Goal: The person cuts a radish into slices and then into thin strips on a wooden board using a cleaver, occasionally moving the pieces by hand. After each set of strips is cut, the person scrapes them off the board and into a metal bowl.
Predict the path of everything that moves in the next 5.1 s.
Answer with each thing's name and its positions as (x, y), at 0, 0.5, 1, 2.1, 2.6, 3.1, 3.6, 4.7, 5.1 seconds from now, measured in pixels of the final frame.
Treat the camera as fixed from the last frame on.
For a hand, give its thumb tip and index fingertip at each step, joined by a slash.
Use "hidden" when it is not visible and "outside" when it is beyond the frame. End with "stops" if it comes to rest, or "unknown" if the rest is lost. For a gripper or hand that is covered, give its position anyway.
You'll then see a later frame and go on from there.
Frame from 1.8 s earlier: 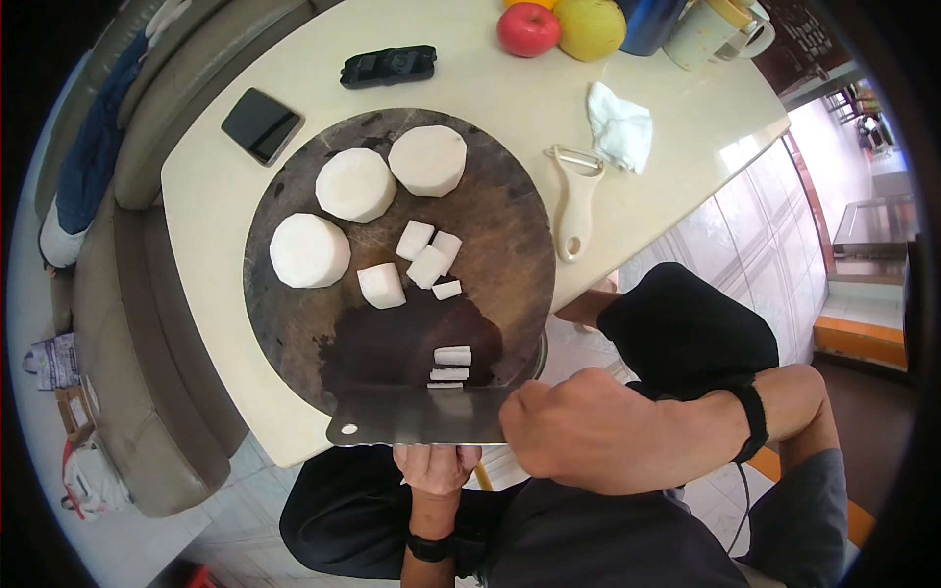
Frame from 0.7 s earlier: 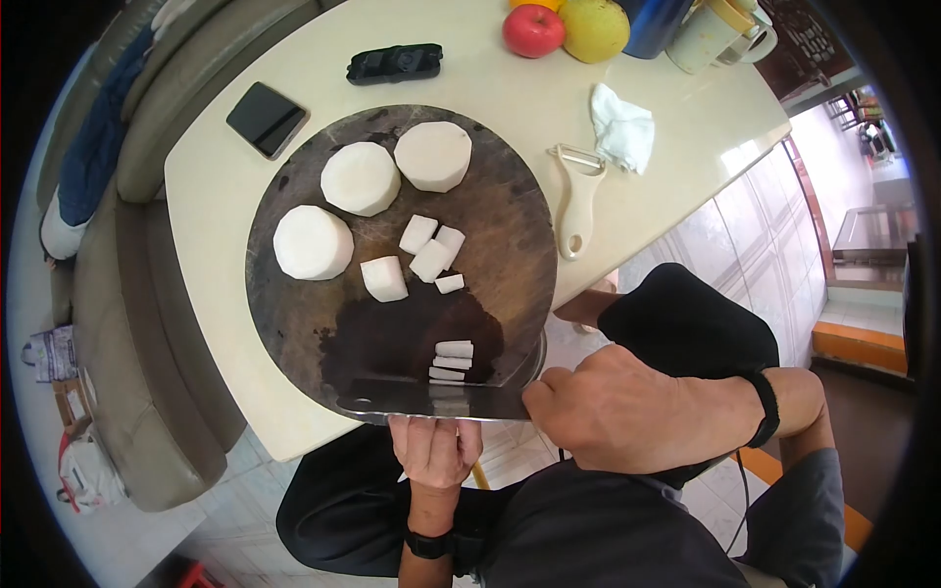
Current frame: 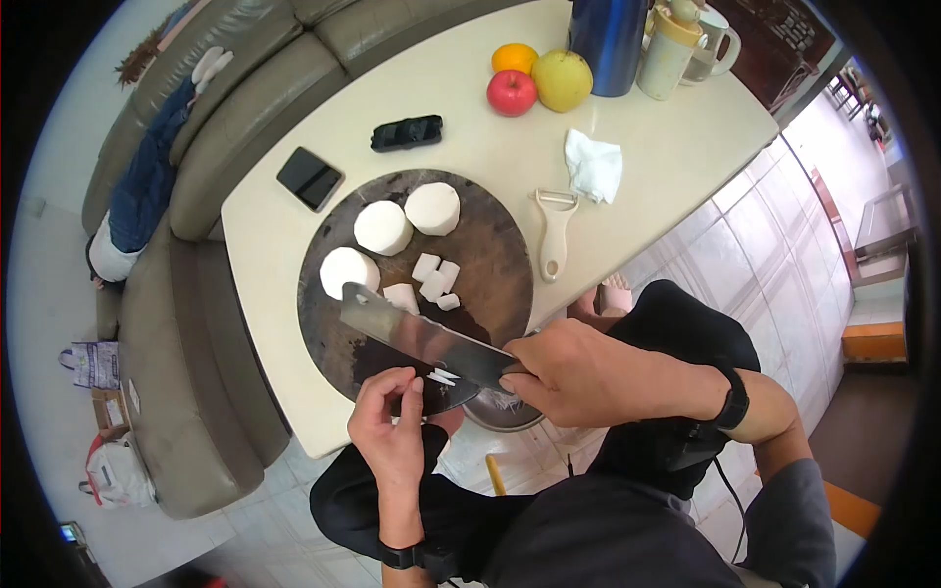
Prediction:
steel cleaver: (441, 344) (467, 308) (467, 313) (476, 307) (483, 336) (496, 380) (495, 392) (469, 388) (482, 392)
left hand: (414, 382)/(410, 372) (466, 373)/(460, 358) (393, 372)/(387, 360) (396, 377)/(393, 360) (448, 380)/(458, 359) (463, 404)/(464, 386) stops
right hand: (514, 389)/(533, 378) (530, 359)/(551, 359) (531, 363)/(549, 360) (537, 357)/(553, 352) (558, 374)/(572, 365) (594, 414)/(592, 392) (584, 419)/(590, 403) (554, 421)/(553, 401) (579, 423)/(578, 403)

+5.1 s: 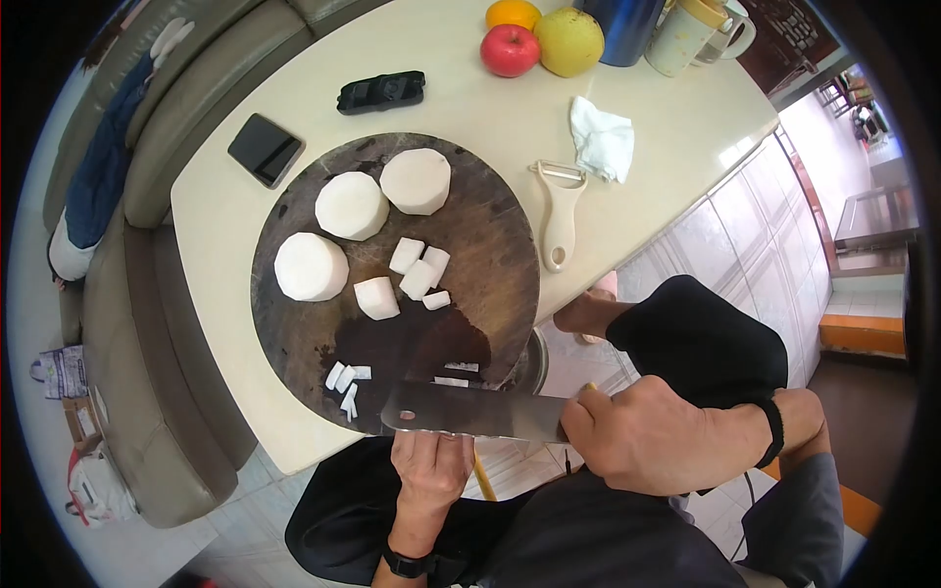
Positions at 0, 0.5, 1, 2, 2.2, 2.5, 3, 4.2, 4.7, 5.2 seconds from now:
steel cleaver: (485, 413) (466, 410) (495, 405) (506, 382) (504, 393) (506, 388) (503, 392) (512, 369) (511, 402) (506, 410)
small white radish slice: (346, 379) (346, 379) (346, 379) hidden hidden hidden hidden hidden hidden (457, 380)
thin white radish slice: (451, 381) (450, 380) (451, 381) (460, 358) stops
left hand: (453, 423)/(457, 404) (457, 421)/(456, 407) (458, 419)/(455, 410) (372, 393)/(363, 369) (363, 387)/(350, 366) (367, 381)/(361, 373) (372, 387)/(371, 370) (403, 389)/(410, 366) (462, 422)/(460, 406) (464, 428)/(463, 413)
right hand: (600, 446)/(601, 425) (578, 441)/(574, 416) (609, 443)/(604, 417) (617, 426)/(615, 408) (611, 435)/(615, 415) (609, 430)/(613, 410) (610, 429)/(611, 412) (614, 414)/(617, 396) (620, 441)/(622, 416) (617, 434)/(625, 419)

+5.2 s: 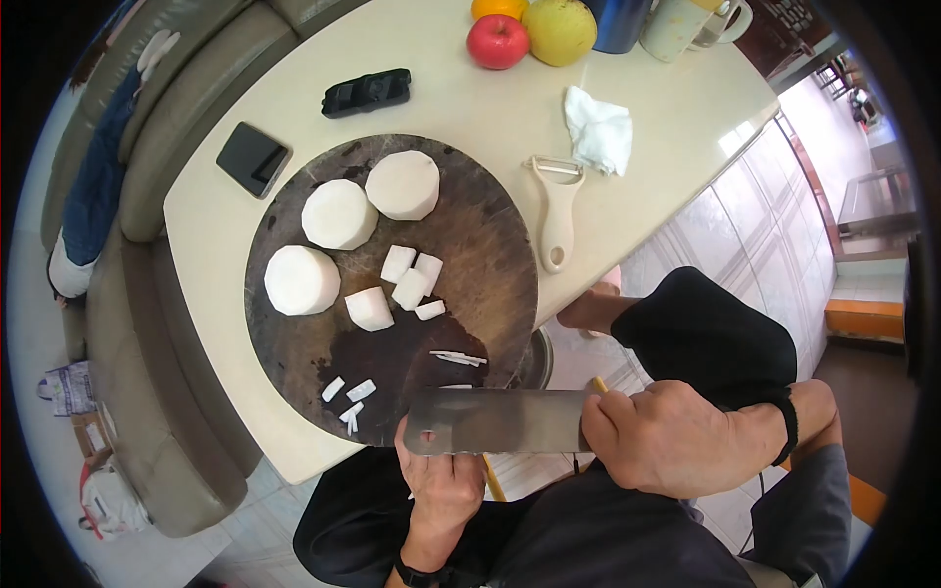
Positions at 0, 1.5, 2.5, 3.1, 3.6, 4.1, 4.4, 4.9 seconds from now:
steel cleaver: (506, 420) (473, 421) (479, 397) (487, 377) (494, 388) (502, 425) (488, 423) (482, 424)
small white radish slice: (360, 390) (360, 390) (360, 390) (411, 393) (455, 395) (477, 395) (471, 394) (467, 397)
left hand: (465, 437)/(463, 422) (458, 439)/(468, 421) (455, 426)/(453, 404) (363, 400)/(360, 387) (462, 426)/(463, 404) (465, 440)/(466, 428) (473, 442)/(470, 418) (469, 439)/(467, 427)
right hand: (621, 442)/(629, 427) (593, 450)/(594, 430) (600, 444)/(591, 418) (605, 429)/(602, 407) (608, 430)/(603, 406) (618, 449)/(623, 426) (608, 443)/(613, 421) (604, 449)/(603, 422)

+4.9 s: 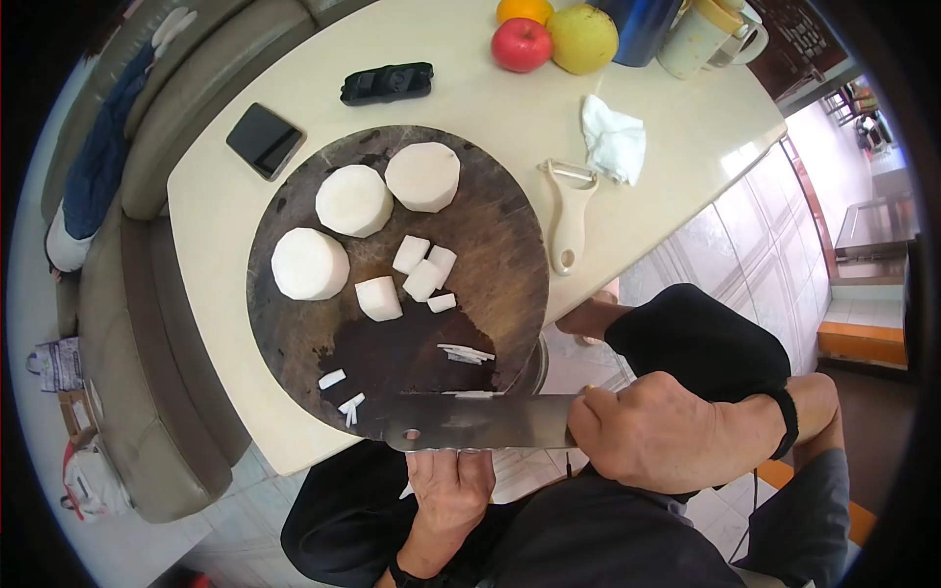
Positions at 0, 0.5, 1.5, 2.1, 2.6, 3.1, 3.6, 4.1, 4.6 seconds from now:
steel cleaver: (488, 420) (485, 420) (481, 419) (477, 359) (491, 383) (524, 323) (503, 350) (499, 366) (492, 402)
narrow white radish slice: (351, 403) (351, 403) (351, 403) (351, 403) (351, 403) hidden hidden hidden (444, 404)
left hand: (470, 437)/(471, 423) (468, 439)/(470, 422) (466, 444)/(466, 430) (438, 433)/(419, 406) (420, 414)/(417, 385) (408, 394)/(405, 372) (352, 406)/(345, 396) (361, 385)/(358, 378) (440, 429)/(450, 418)
right hand: (608, 450)/(609, 423) (603, 452)/(608, 428) (607, 440)/(601, 414) (577, 417)/(586, 407) (571, 444)/(598, 458) (596, 405)/(609, 425) (580, 421)/(610, 437) (576, 431)/(596, 434) (583, 447)/(596, 432)

